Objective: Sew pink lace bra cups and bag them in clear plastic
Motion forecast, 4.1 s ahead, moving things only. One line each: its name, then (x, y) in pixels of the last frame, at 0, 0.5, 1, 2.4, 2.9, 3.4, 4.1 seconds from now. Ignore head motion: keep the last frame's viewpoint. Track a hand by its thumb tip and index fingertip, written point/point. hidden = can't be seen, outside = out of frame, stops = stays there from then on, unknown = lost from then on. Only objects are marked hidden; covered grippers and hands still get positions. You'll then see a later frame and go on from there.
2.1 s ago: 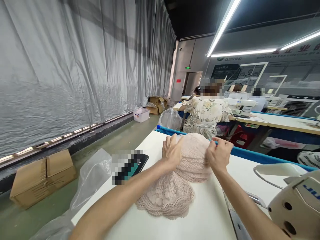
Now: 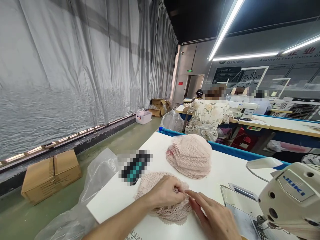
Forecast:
pink lace piece: (162, 195) (167, 191) (217, 216) hidden (210, 219) stops
pink lace piece: hidden (213, 223) outside outside stops
left hand: (181, 194)/(185, 199) (183, 177)/(175, 161) outside unknown
right hand: (194, 202)/(184, 191) outside/(254, 220) unknown

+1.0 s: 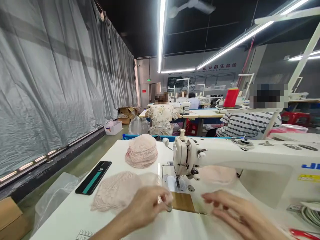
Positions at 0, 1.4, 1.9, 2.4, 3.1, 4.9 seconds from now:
pink lace piece: (153, 189) hidden (158, 195) stops
pink lace piece: (213, 213) (215, 206) stops
sheer pale pink mesh piece: (218, 175) (218, 175) (216, 176) (317, 206) outside hidden
right hand: (220, 210)/(209, 197) (224, 180)/(219, 175) (220, 173)/(221, 175) (300, 193)/(296, 207) outside (208, 168)/(209, 167)

